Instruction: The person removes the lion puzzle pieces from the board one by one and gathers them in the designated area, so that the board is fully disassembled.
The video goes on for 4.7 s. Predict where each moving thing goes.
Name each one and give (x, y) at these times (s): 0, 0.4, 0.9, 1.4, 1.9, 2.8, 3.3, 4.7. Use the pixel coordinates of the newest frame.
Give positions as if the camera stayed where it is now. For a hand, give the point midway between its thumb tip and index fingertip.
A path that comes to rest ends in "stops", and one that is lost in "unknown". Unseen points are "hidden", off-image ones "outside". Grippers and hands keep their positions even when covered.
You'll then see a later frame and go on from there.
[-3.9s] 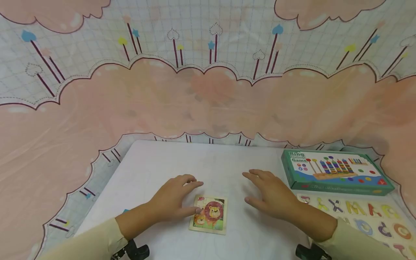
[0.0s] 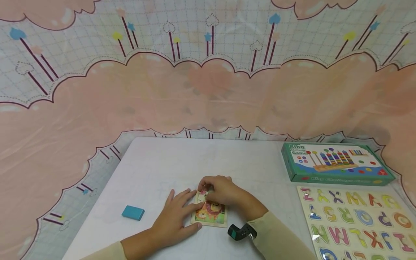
cream corner puzzle piece with red mark: (203, 194) (202, 188) (207, 175) (208, 171) (207, 167) stops
left hand: (199, 214) (198, 213) (198, 213) (199, 213) (199, 213) (200, 211) (198, 198) (200, 196)
right hand: (198, 194) (197, 185) (202, 172) (203, 167) (202, 164) (198, 168) (200, 189) (203, 197)

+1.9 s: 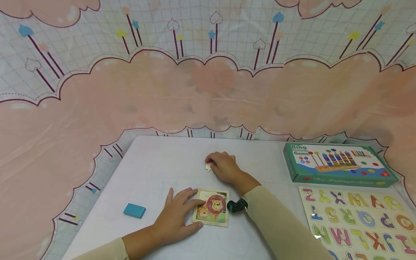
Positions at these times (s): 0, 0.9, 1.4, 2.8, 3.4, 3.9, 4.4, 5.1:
left hand: (200, 212) (202, 211) (199, 197) stops
right hand: (203, 163) (199, 167) (201, 188) (204, 196) stops

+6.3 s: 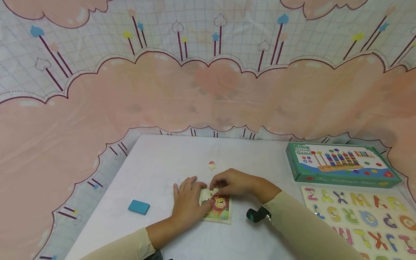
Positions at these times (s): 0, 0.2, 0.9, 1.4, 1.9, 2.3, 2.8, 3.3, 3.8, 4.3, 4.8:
cream edge puzzle piece with red mane: (214, 191) (214, 190) (223, 171) (222, 165) stops
right hand: (210, 192) (210, 190) (217, 170) (217, 165) (214, 162) (216, 160) (219, 161) (216, 181) (216, 195) (217, 198) (217, 198)

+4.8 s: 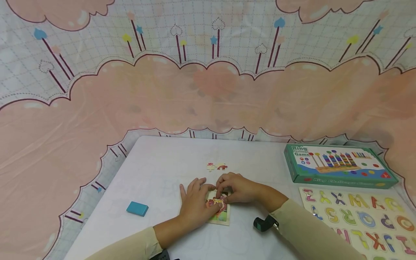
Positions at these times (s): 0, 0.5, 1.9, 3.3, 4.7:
corner puzzle piece with dark foliage: (224, 194) (223, 193) (228, 181) (231, 167) hidden
left hand: (214, 196) (214, 196) (214, 195) (214, 196) (204, 201)
right hand: (216, 200) (215, 196) (221, 179) (225, 165) (214, 178)

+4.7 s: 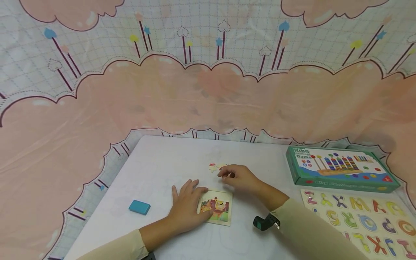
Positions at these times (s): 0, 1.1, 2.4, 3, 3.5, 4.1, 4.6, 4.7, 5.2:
green and orange edge puzzle piece: (206, 204) (205, 204) (205, 203) (206, 202) (205, 202) (206, 199) (207, 192) (207, 190) (211, 181)
right hand: (216, 178) (202, 202) (203, 201) (203, 200) (201, 200) (200, 197) (202, 189) (203, 187) (206, 178)

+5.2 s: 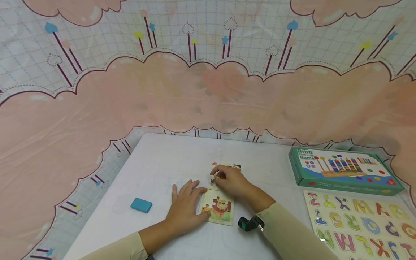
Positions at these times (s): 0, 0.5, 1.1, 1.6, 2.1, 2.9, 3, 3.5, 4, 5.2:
right hand: (208, 178) (208, 175) (207, 176) (209, 176) (211, 182) (211, 201) stops

